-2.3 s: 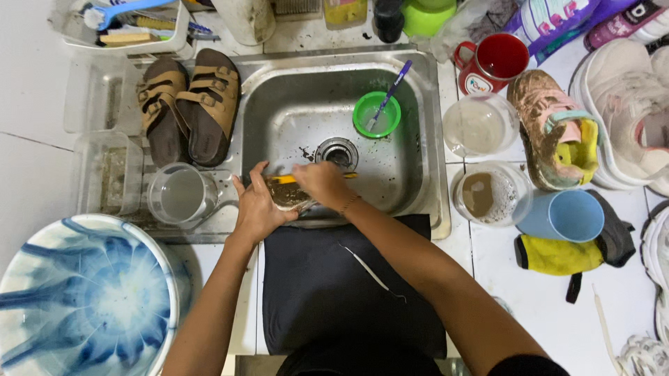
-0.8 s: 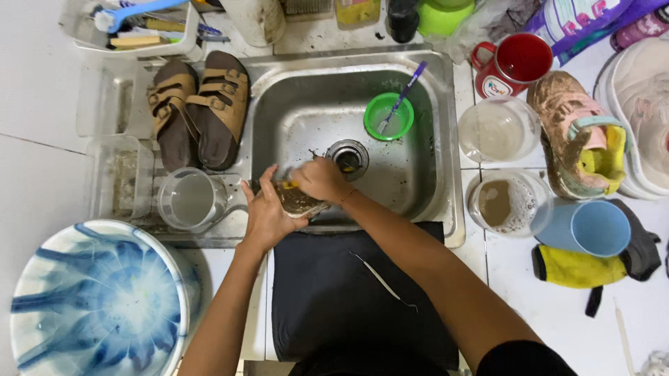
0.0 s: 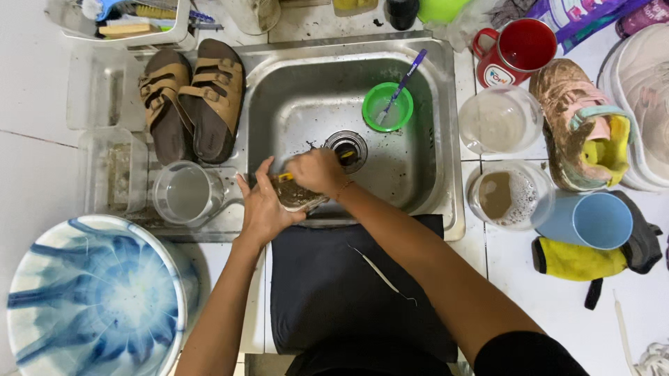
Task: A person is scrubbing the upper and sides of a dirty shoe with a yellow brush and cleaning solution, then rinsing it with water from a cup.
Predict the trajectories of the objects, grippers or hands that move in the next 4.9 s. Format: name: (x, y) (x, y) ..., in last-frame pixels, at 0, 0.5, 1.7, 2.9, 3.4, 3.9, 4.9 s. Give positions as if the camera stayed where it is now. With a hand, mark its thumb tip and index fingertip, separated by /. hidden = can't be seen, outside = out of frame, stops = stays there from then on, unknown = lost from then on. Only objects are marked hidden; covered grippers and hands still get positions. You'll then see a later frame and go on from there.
yellow and black brush: (315, 167) (331, 170) (323, 179) (343, 180) (320, 181) (330, 182) (365, 182)
right hand: (290, 164)/(305, 174) (309, 175)/(315, 175) (294, 177)/(311, 189) (316, 179)/(334, 189) (298, 179)/(309, 185) (303, 183)/(309, 187) (338, 175)/(350, 189)

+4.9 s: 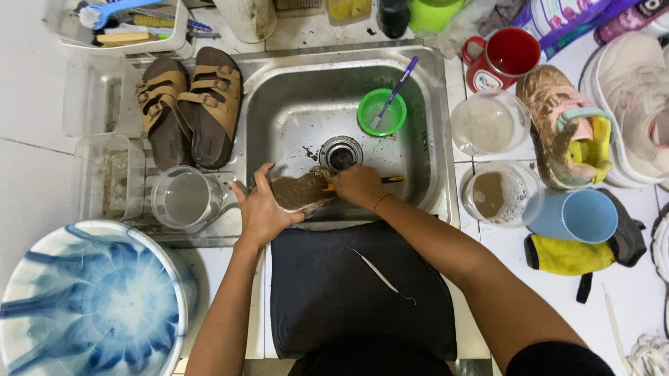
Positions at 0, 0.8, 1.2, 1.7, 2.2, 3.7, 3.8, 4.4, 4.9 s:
small shoe with muddy sole: (300, 191) (300, 191) (299, 191) (300, 192) (304, 193) (316, 197) (319, 194) (325, 197) (329, 193)
yellow and black brush: (362, 184) (351, 184) (347, 183) (339, 182) (350, 189) (439, 260) stops
left hand: (306, 213)/(272, 167) (304, 214)/(271, 167) (305, 214)/(271, 166) (304, 216)/(275, 168) (304, 216)/(276, 170) (318, 214)/(295, 163) (320, 213)/(301, 161) (336, 200)/(322, 142) (340, 196)/(325, 137)
right hand: (334, 178)/(346, 192) (322, 185)/(339, 193) (318, 183)/(337, 192) (310, 170)/(322, 185) (330, 186)/(333, 182) (443, 229)/(450, 213) (490, 254)/(443, 234) outside/(210, 371) (565, 231)/(633, 244)

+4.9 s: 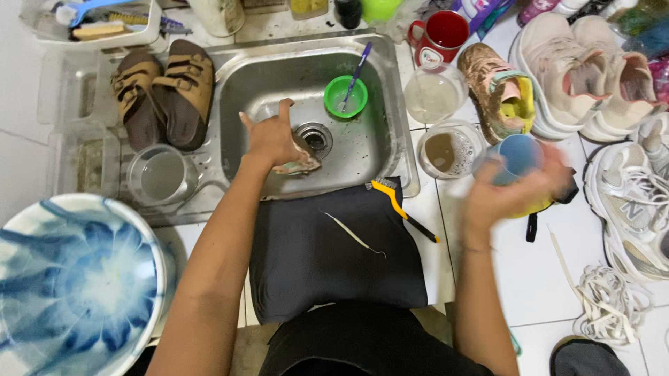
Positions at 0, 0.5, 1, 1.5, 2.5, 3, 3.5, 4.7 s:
small shoe with muddy sole: (298, 158) (292, 161) (289, 158) (293, 150) (301, 134) (297, 138) (290, 136) (288, 131)
blue plastic cup: (510, 160) (476, 113) (117, 253) (123, 147) (326, 99) (338, 111) (312, 122) (114, 247)
left hand: (308, 159)/(291, 106) (305, 165)/(287, 117) (303, 170)/(283, 131) (290, 169)/(277, 139) (284, 79)/(281, 71) (292, 100)/(293, 109) (290, 84)/(293, 98) (259, 88)/(271, 90)
right hand: (491, 150)/(538, 146) (421, 134)/(497, 118) (131, 287)/(108, 300) (129, 190)/(64, 106) (325, 114)/(311, 64) (337, 126)/(327, 81) (324, 132)/(305, 95) (112, 286)/(93, 300)

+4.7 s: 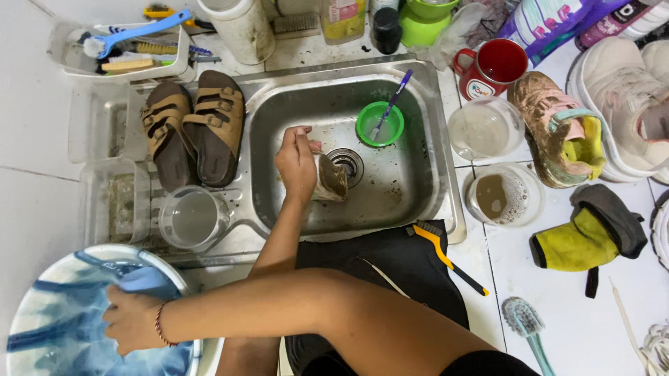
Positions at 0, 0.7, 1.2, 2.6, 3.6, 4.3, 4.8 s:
small shoe with muddy sole: (328, 178) (332, 186) (334, 191) stops
yellow and black brush: (447, 261) (447, 261) (447, 261) (392, 221) (418, 211) (435, 200) (421, 198)
blue plastic cup: (146, 289) (268, 210) (542, 258) (497, 205) (542, 274) stops
left hand: (299, 132)/(309, 131) (303, 159)/(301, 146) (392, 215)/(380, 192) (417, 176)/(411, 176) (389, 141)/(400, 157) (380, 128)/(382, 135) (330, 206)/(302, 171)
right hand: (146, 334)/(127, 348) (269, 265)/(264, 164) (517, 290)/(568, 233) (488, 240)/(509, 175) (424, 220)/(417, 212) (438, 205)/(432, 200) (422, 199)/(419, 194)

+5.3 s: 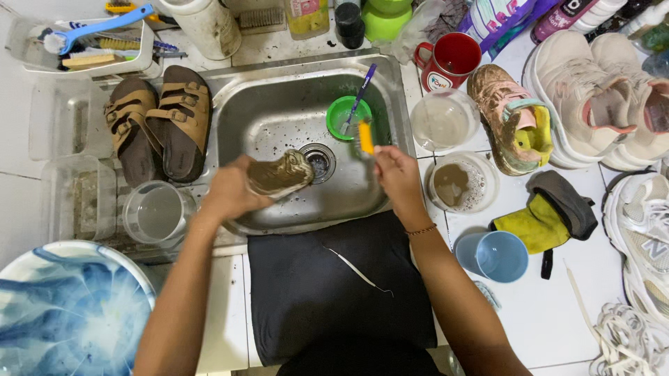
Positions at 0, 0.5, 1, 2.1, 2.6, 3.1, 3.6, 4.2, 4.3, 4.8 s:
small shoe with muddy sole: (279, 175) (284, 182) (272, 184) (279, 183) (280, 185) stops
yellow and black brush: (373, 157) (331, 171) (296, 174) (313, 170) (306, 165) (299, 168) stops
right hand: (377, 151)/(370, 154) (302, 163)/(320, 182) (277, 179)/(271, 172) (291, 179)/(291, 175) (286, 173)/(286, 168) (270, 170)/(280, 161) (272, 173)/(283, 167) (273, 173)/(286, 168) (274, 173)/(287, 168) (275, 167)/(282, 168)

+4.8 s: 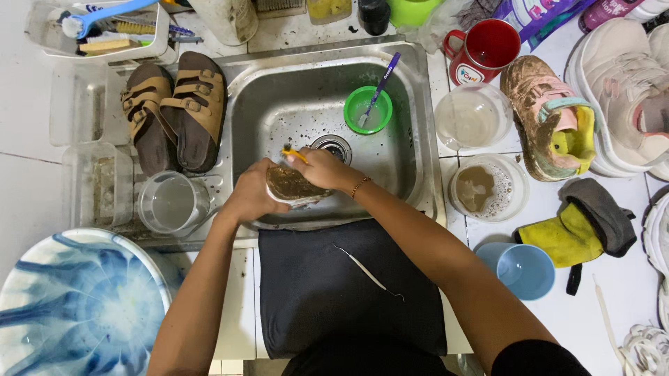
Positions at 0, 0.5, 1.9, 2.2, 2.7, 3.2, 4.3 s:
small shoe with muddy sole: (298, 185) (286, 186) (281, 189) (284, 188) (283, 186) (289, 185) (293, 187)
yellow and black brush: (315, 167) (309, 192) (305, 183) (304, 175) (315, 183) (343, 179) (345, 185)
right hand: (289, 163)/(296, 164) (288, 191)/(293, 194) (275, 172)/(297, 192) (274, 175)/(293, 186) (286, 171)/(303, 187) (313, 172)/(327, 185) (317, 178)/(329, 190)

